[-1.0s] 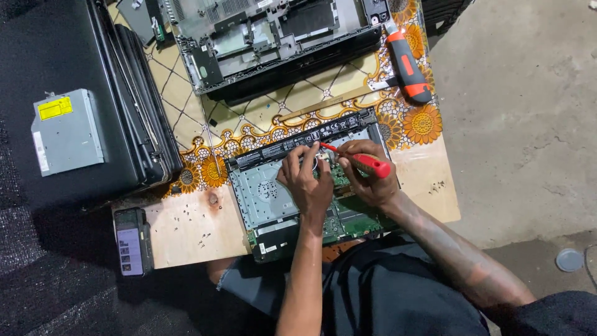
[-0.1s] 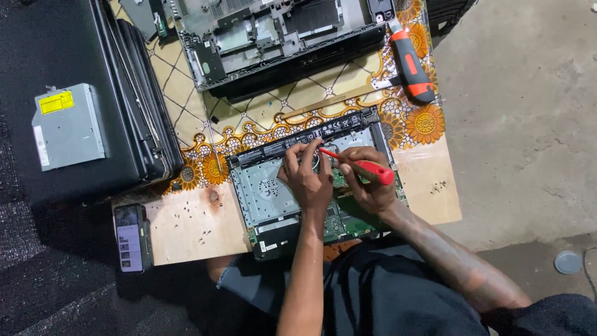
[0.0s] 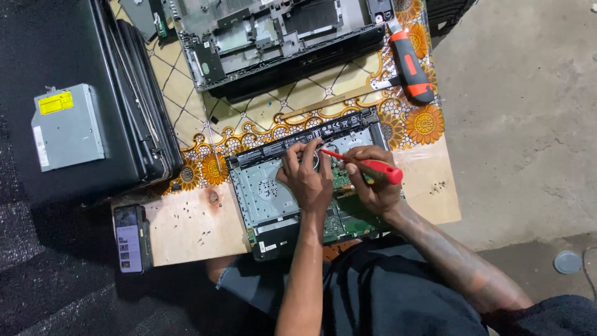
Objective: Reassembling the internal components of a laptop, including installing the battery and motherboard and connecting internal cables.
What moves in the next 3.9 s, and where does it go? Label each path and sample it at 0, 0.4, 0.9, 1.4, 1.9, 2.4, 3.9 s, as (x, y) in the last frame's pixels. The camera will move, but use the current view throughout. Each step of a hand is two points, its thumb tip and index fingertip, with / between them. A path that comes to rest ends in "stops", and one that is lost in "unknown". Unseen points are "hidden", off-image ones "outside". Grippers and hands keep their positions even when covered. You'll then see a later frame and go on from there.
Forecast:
red-handled screwdriver: (368, 166) (391, 166) (389, 171) (389, 175) (388, 174) (387, 174) (402, 173)
left hand: (322, 152)/(321, 142) (320, 148)/(322, 142) (319, 150)/(322, 145) (321, 145)/(322, 144) (318, 148)/(318, 150) (317, 156)/(319, 156) (316, 176)/(320, 149)
right hand: (347, 163)/(356, 156) (373, 164)/(381, 157) (370, 168)/(379, 160) (369, 172)/(378, 163) (369, 171)/(378, 163) (367, 170)/(376, 163) (396, 183)/(393, 167)

